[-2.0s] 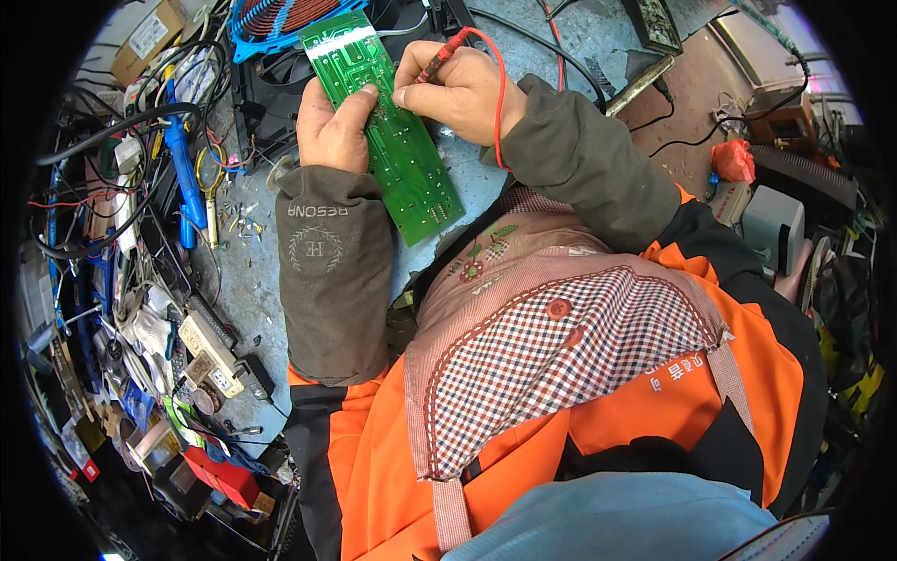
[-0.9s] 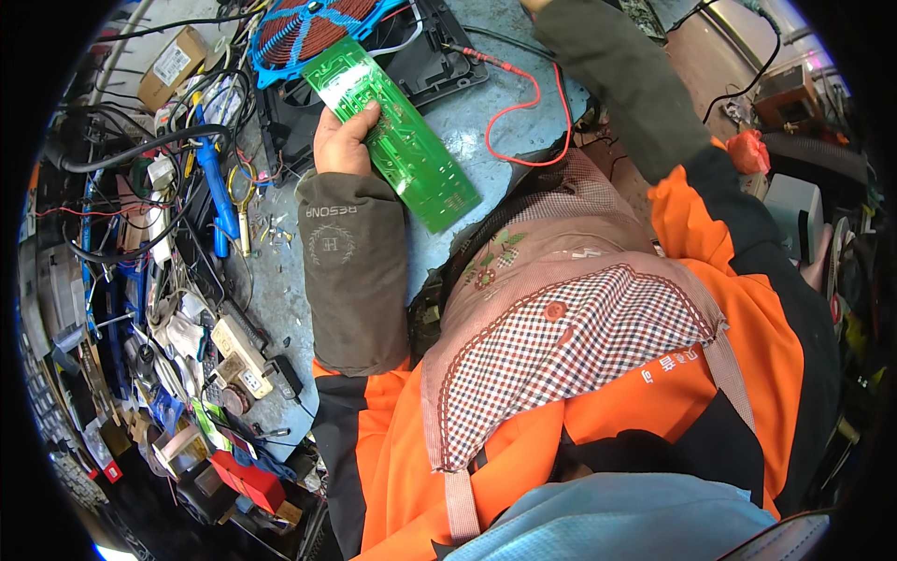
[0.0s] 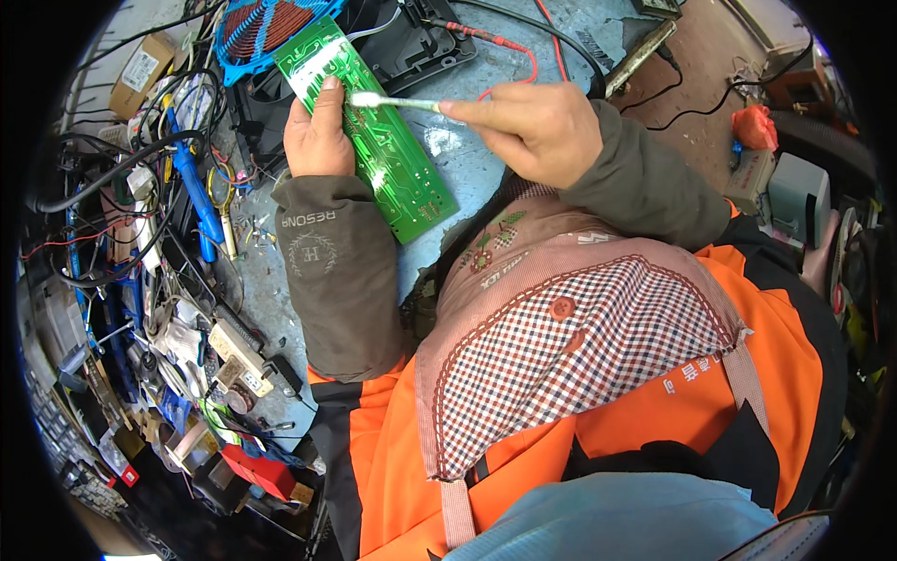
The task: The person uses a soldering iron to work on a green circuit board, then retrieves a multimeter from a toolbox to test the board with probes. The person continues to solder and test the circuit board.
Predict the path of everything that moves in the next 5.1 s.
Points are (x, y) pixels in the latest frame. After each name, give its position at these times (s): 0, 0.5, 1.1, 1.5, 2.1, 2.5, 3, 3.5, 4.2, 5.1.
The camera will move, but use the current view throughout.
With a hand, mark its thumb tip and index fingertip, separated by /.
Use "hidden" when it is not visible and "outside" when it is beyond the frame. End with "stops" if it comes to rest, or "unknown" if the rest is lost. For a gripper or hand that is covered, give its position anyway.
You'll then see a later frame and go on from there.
red multimeter probe: (454, 27) (454, 27) (454, 27) (454, 27) (454, 27) (454, 27) hidden hidden (554, 46) (526, 150)
pale green toothbrush: (428, 105) (442, 96) (467, 60) (466, 60) (467, 65) (468, 66) (505, 49) hidden hidden hidden
left hand: (325, 82)/(337, 74) (327, 79)/(338, 69) (318, 84)/(334, 72) (310, 85)/(329, 68) (279, 93)/(314, 66) (273, 95)/(318, 67) (276, 90)/(314, 71) (281, 79)/(320, 67) (321, 84)/(311, 87) (408, 141)/(386, 123)
right hand: (490, 127)/(452, 112) (495, 121)/(462, 100) (531, 99)/(501, 69) (529, 101)/(501, 69) (524, 111)/(498, 71) (522, 110)/(496, 72) (540, 75)/(507, 54) outside (566, 37)/(544, 13) (484, 177)/(479, 165)

